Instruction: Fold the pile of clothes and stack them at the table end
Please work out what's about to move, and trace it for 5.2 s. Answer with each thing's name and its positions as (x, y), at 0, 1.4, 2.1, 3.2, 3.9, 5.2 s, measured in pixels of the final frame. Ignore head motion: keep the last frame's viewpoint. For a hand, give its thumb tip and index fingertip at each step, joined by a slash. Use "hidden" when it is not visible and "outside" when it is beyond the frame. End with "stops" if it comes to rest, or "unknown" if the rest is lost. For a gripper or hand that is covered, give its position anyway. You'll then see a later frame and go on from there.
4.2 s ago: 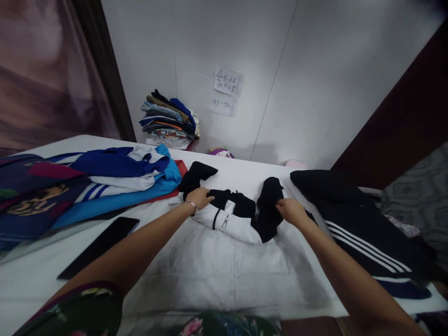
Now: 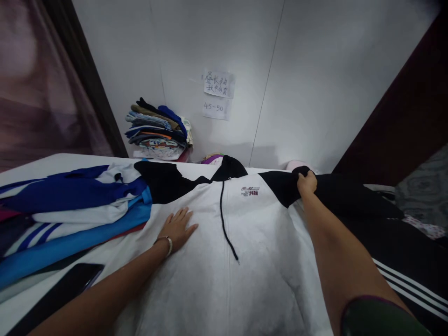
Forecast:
white hoodie with black sleeves and hood: (227, 247) (225, 277) (218, 286) (225, 255) (221, 247) (233, 251)
right hand: (298, 174)/(300, 174) (353, 331)/(339, 299) (314, 325)/(301, 294) (223, 247)/(227, 230) (223, 247)/(225, 229) (295, 192)/(291, 194)

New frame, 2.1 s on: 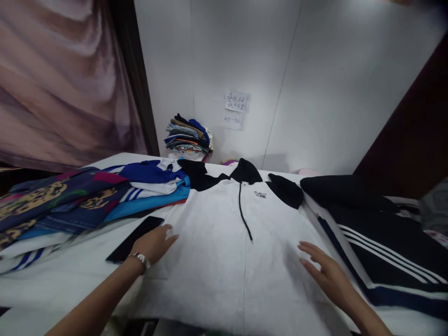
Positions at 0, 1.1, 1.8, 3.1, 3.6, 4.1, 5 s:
white hoodie with black sleeves and hood: (237, 238) (239, 231) (237, 225) (245, 236) stops
left hand: (176, 234)/(172, 229) (220, 172)/(219, 173) (220, 175)/(217, 173) (229, 194)/(225, 188) stops
right hand: (303, 261)/(296, 248) (240, 219)/(242, 210) (239, 218)/(241, 209) (300, 187)/(296, 188) (303, 183)/(297, 184) (297, 180)/(297, 178) (353, 177)/(354, 177)

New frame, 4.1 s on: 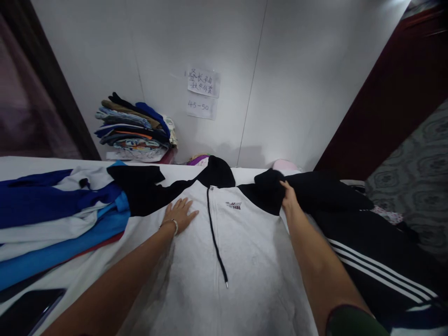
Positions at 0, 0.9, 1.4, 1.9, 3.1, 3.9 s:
white hoodie with black sleeves and hood: (220, 254) (219, 254) (220, 272) (206, 277) (187, 297) (193, 282)
left hand: (196, 211)/(191, 201) (196, 211)/(191, 201) (198, 210)/(195, 201) (227, 246)/(231, 239) unknown
right hand: (279, 184)/(278, 181) (338, 180)/(341, 180) (303, 187)/(318, 168) (252, 286)/(238, 261) outside (244, 252)/(239, 244)

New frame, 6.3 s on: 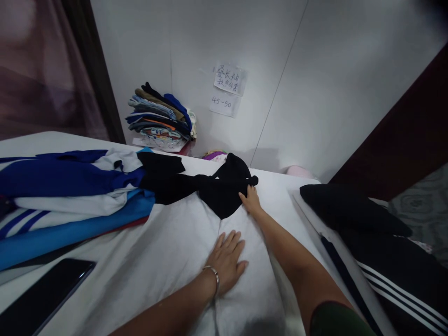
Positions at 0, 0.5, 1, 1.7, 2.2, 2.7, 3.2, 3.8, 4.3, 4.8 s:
white hoodie with black sleeves and hood: hidden (202, 258) (206, 267) (206, 274) (208, 280) (208, 270) (201, 283) (203, 274) (201, 277) (199, 277)
left hand: (246, 264)/(246, 243) (248, 263)/(247, 243) (249, 262)/(248, 243) (230, 224)/(226, 218) (236, 213)/(231, 209) (229, 217)/(226, 208) (222, 209)/(218, 207) (170, 186)/(175, 180) (202, 259)/(200, 260) (192, 225)/(182, 230)

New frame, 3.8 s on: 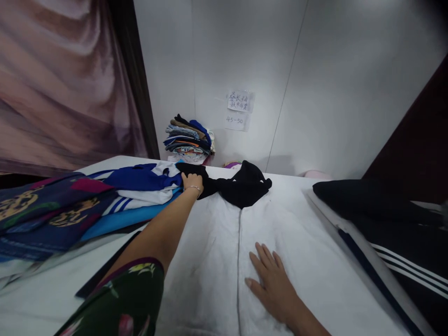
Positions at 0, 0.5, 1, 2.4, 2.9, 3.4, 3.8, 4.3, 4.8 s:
white hoodie with black sleeves and hood: (227, 247) (226, 248) (225, 251) (229, 235) (231, 237) (232, 238) (232, 244) stops
left hand: (200, 184)/(202, 180) (226, 235)/(225, 235) (217, 212)/(210, 216) (262, 270)/(270, 269) (271, 241)/(271, 227) (268, 249)/(262, 232) stops
right hand: (249, 279)/(250, 253) (249, 279)/(249, 255) (249, 279)/(250, 254) (267, 182)/(263, 185) (267, 188)/(265, 185) (264, 194)/(268, 184) (255, 200)/(259, 194) (264, 236)/(263, 226) (273, 309)/(264, 284)

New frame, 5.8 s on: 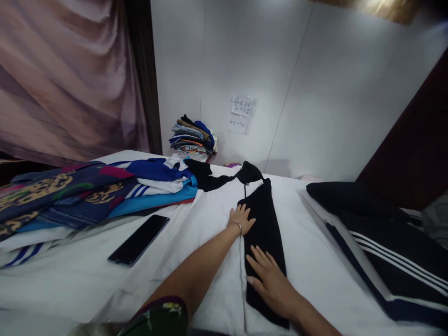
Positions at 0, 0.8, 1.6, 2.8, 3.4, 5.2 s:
white hoodie with black sleeves and hood: (232, 235) (232, 235) (228, 234) (226, 233) (227, 241) (245, 243)
right hand: (248, 278)/(244, 255) (250, 240)/(253, 226) (249, 239)/(252, 227) (251, 239)/(252, 227) (230, 186)/(225, 191) (279, 137)/(282, 142)

